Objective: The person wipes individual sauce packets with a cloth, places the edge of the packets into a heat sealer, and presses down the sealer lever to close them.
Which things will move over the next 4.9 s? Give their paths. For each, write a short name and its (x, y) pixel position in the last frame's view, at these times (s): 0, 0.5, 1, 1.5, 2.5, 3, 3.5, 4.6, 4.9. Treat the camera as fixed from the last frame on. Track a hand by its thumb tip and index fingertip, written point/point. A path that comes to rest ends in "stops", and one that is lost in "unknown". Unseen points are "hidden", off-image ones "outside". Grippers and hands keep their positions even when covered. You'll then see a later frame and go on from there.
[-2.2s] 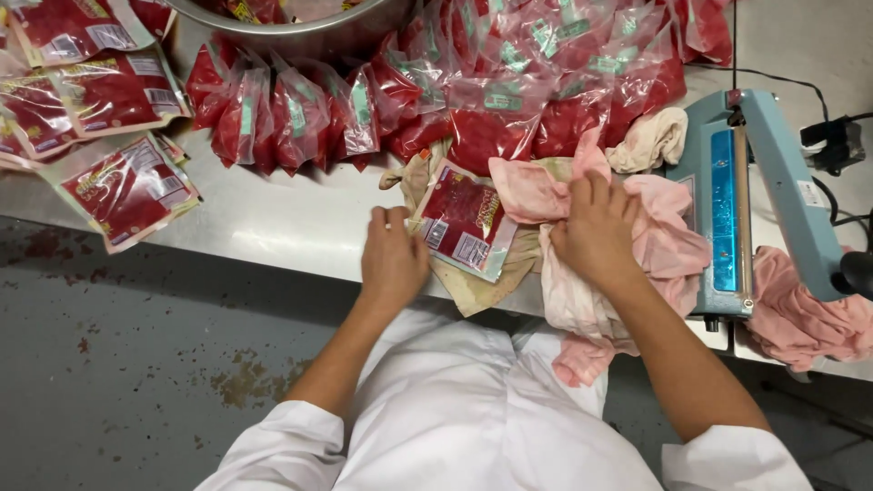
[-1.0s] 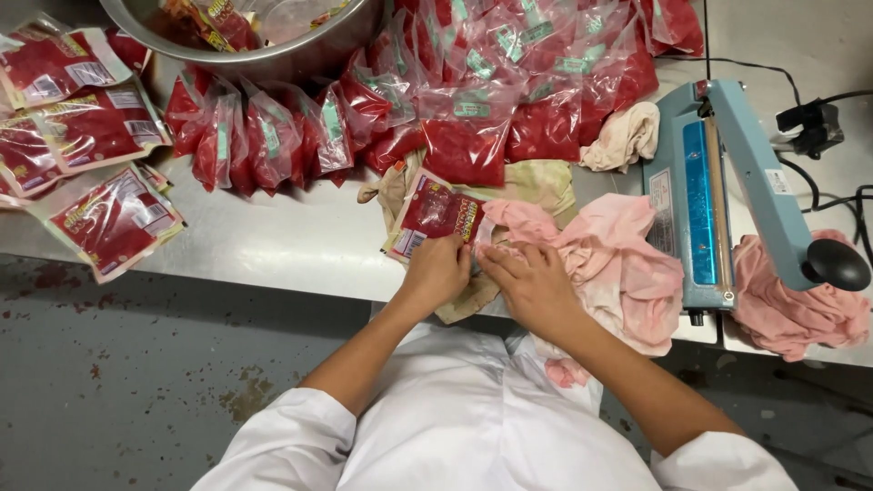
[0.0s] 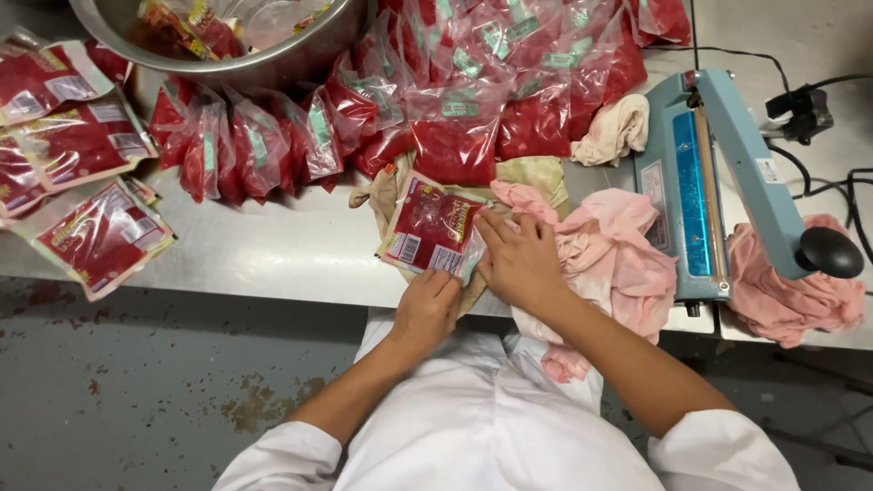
red printed sauce packet: (435, 228) (435, 227) (438, 229) (422, 237) (361, 279) (11, 154) stops
red printed sauce packet: (170, 25) (170, 25) (170, 25) (170, 25) (170, 25) (170, 25) (170, 25) outside (435, 218)
large pale pink wiping cloth: (600, 262) (595, 264) (596, 265) (526, 248) (563, 231) (575, 227) (575, 215) (542, 221) (563, 228)
left hand: (460, 289)/(460, 289) (463, 288)/(463, 288) (464, 286)/(460, 288) (393, 250)/(385, 253) (299, 275)/(301, 280) (119, 232)/(130, 232) (102, 63)/(115, 60) outside (420, 209)/(435, 197)
right hand: (491, 254)/(481, 220) (489, 272)/(466, 240) (506, 239)/(500, 206) (434, 229)/(410, 205) (515, 253)/(533, 200) (545, 285)/(571, 239) (591, 200)/(604, 177) (529, 187)/(520, 151) (447, 201)/(454, 182)

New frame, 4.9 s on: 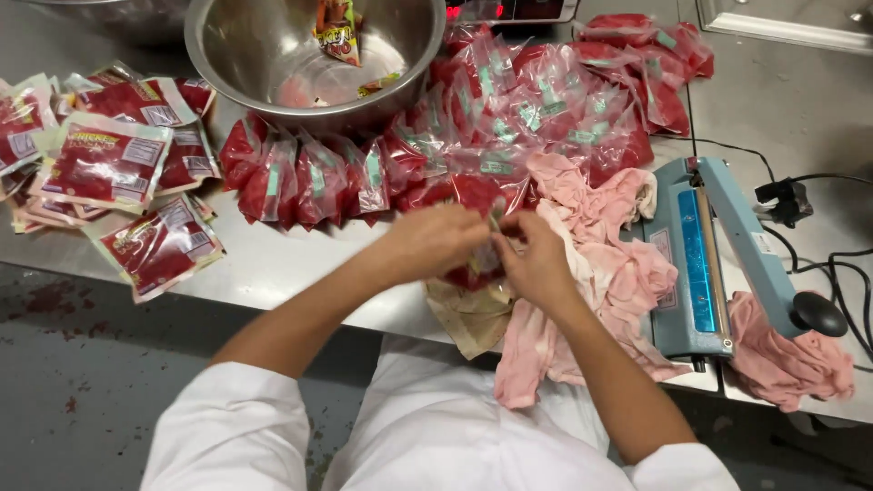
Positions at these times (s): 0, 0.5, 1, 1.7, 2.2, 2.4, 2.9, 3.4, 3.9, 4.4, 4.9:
red printed sauce packet: (477, 252) (490, 275) (486, 275) (483, 268) (441, 271) (447, 282) (468, 282) (481, 275) (465, 267) (582, 322) (688, 286)
large pale pink wiping cloth: (589, 273) (589, 273) (589, 273) (591, 266) (550, 264) (566, 264) (577, 256) (576, 261) (597, 207) stops
left hand: (466, 243)/(483, 233) (457, 261)/(457, 263) (440, 255)/(450, 266) (441, 252)/(444, 241) (442, 255)/(442, 249) (446, 261)/(446, 264) (465, 269)/(467, 273) (453, 257)/(454, 259) (439, 250)/(439, 255) (529, 309)/(554, 290) (668, 294)/(653, 259)
right hand: (489, 239)/(495, 223) (535, 272)/(533, 274) (539, 274)/(539, 276) (534, 367)/(533, 354) (429, 268)/(432, 214) (448, 290)/(437, 243) (470, 288)/(486, 265) (555, 233)/(572, 234) (479, 253)/(474, 214) (633, 316)/(632, 332) (744, 285)/(749, 291)

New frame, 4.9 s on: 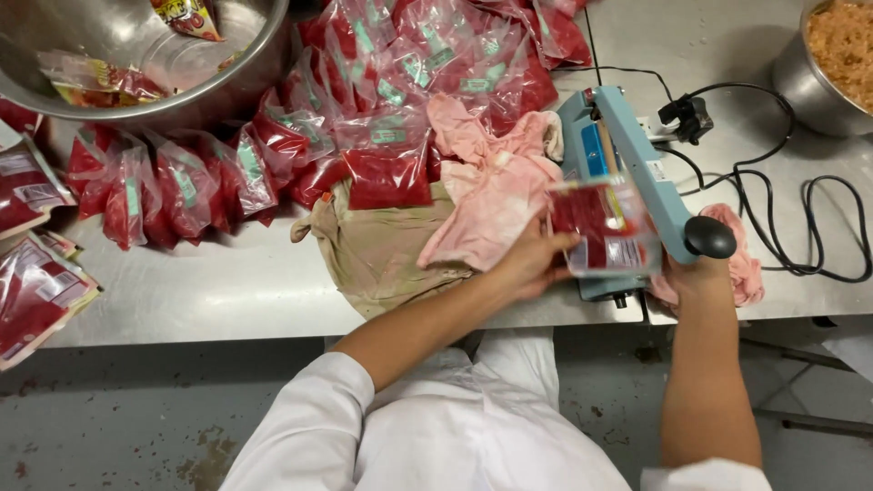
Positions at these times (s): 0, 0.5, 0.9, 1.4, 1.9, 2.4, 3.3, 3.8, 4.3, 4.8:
red printed sauce packet: (600, 228) (587, 184) (575, 185) (578, 180) (578, 181) (578, 178) (583, 173) (578, 178) (461, 218) (364, 251)
large pale pink wiping cloth: (491, 184) (491, 184) (491, 184) (491, 184) (491, 184) (491, 184) (491, 184) (491, 184) (491, 184) (489, 163)
blue heat sealer lever with black knob: (644, 170) (644, 170) (627, 177) (626, 171) (629, 169) (629, 167) (629, 168) (631, 165) (646, 172) (646, 172)
left hand: (579, 240)/(564, 206) (561, 200)/(546, 173) (556, 205)/(540, 176) (557, 187)/(550, 175) (565, 179)/(550, 170) (567, 185)/(549, 168) (567, 174)/(562, 160) (576, 176)/(557, 160) (451, 206)/(433, 175) (433, 241)/(428, 201)
right hand: (652, 216)/(658, 221) (749, 154)/(728, 148) (665, 238)/(662, 218) (656, 245)/(656, 227) (667, 241)/(661, 225) (668, 240)/(659, 228) (664, 244)/(654, 239) (671, 229)/(656, 224) (520, 230)/(526, 203) (500, 203)/(509, 183)

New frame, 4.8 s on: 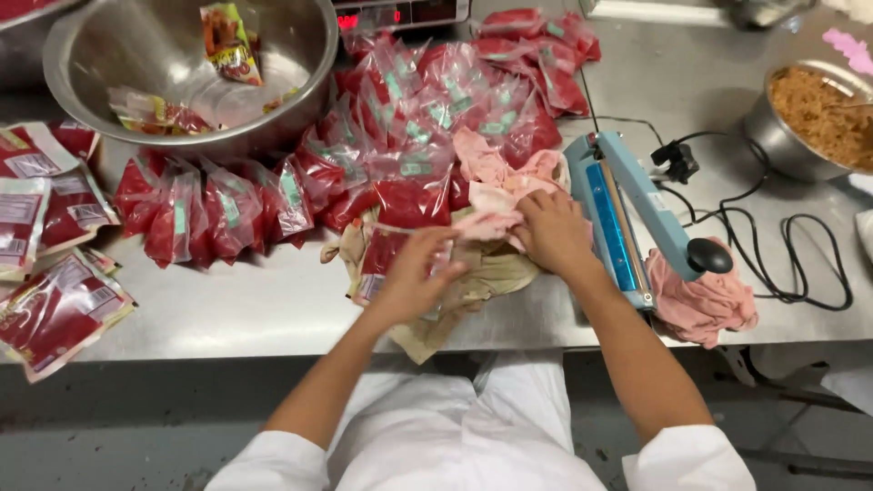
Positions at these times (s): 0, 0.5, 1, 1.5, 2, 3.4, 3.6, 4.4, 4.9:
large pale pink wiping cloth: (505, 194) (527, 233) (489, 253) (487, 254) (522, 264) (507, 267) (507, 279) (502, 274) (505, 272)
left hand: (460, 260)/(455, 224) (517, 208)/(527, 196) (428, 333)/(440, 310) (426, 329)/(438, 313) (433, 304)/(427, 295) (423, 288)/(421, 299) (427, 289)/(424, 298) (426, 318)/(422, 312) (432, 321)/(428, 320)
right hand: (514, 229)/(522, 211) (521, 224)/(527, 194) (442, 293)/(430, 274) (458, 300)/(433, 278) (488, 296)/(472, 257) (454, 285)/(442, 271) (456, 293)/(439, 275) (466, 303)/(441, 305) (454, 295)/(442, 291)

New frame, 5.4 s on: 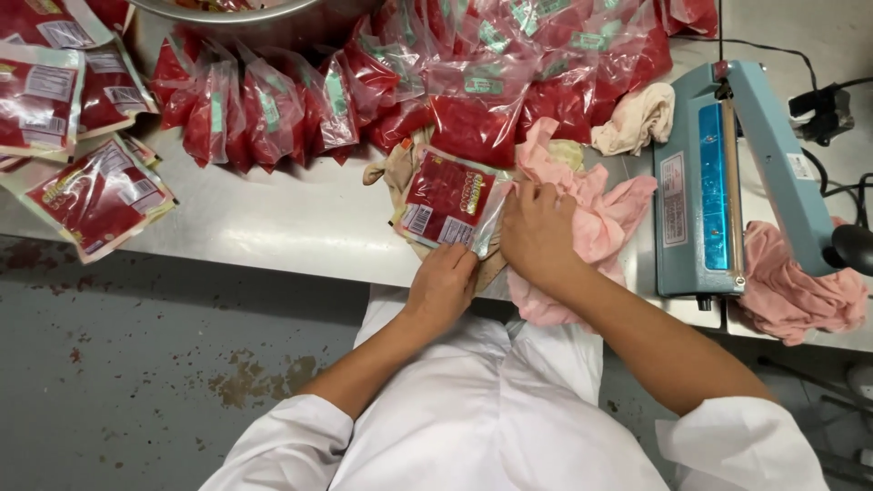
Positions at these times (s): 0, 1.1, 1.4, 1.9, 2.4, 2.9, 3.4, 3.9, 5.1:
red printed sauce packet: (453, 202) (453, 199) (452, 202) (462, 206) (461, 206) (459, 204) (451, 205) (389, 268) hidden
large pale pink wiping cloth: (580, 221) (569, 226) (575, 228) (612, 223) (606, 222) (607, 225) (609, 225) (605, 227) (610, 215)
left hand: (473, 269)/(473, 264) (473, 267)/(472, 267) (473, 265)/(471, 266) (476, 203)/(481, 166) (468, 195)/(468, 161) (430, 189)/(416, 181) (409, 214)/(383, 231) (364, 225)/(359, 240) outside
right hand: (519, 214)/(520, 200) (517, 214)/(497, 193) (526, 208)/(513, 190) (558, 200)/(557, 171) (555, 203)/(554, 174) stops

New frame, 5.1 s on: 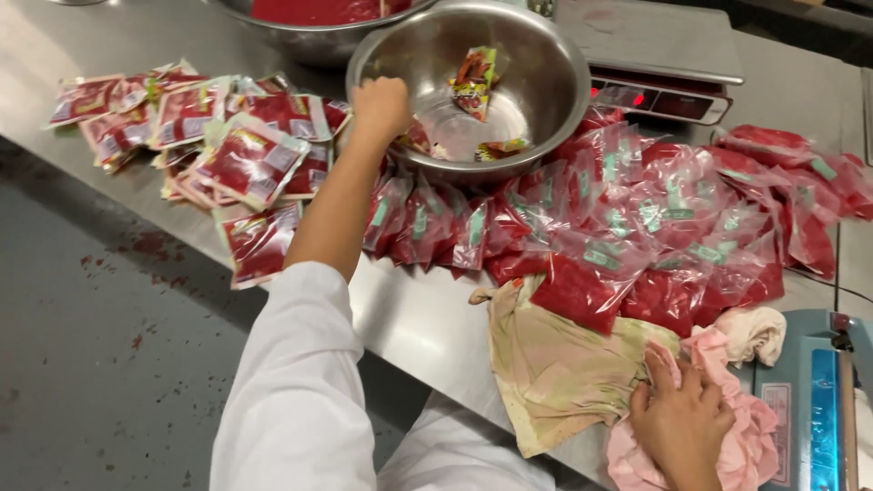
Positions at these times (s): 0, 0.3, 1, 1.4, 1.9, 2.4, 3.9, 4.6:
red printed sauce packet: (413, 136) (413, 136) (520, 209) (549, 365) (566, 356) (566, 349) (533, 336) (539, 362)
large pale pink wiping cloth: (698, 416) (701, 421) (700, 444) (704, 441) (704, 441) (704, 441) (605, 373) (615, 366)
left hand: (403, 119)/(397, 102) (394, 98)/(384, 89) (522, 173)/(547, 165) (581, 363)/(583, 370) (560, 355)/(550, 324) (528, 311)/(532, 320) (534, 315)/(533, 310) (534, 342)/(538, 350)
right hand: (643, 388)/(649, 353) (643, 387)/(649, 353) (629, 348)/(636, 311) (570, 360)/(568, 343) (596, 370)/(596, 362) (623, 374)/(625, 374) (589, 342)/(615, 351) (553, 345)/(555, 337)

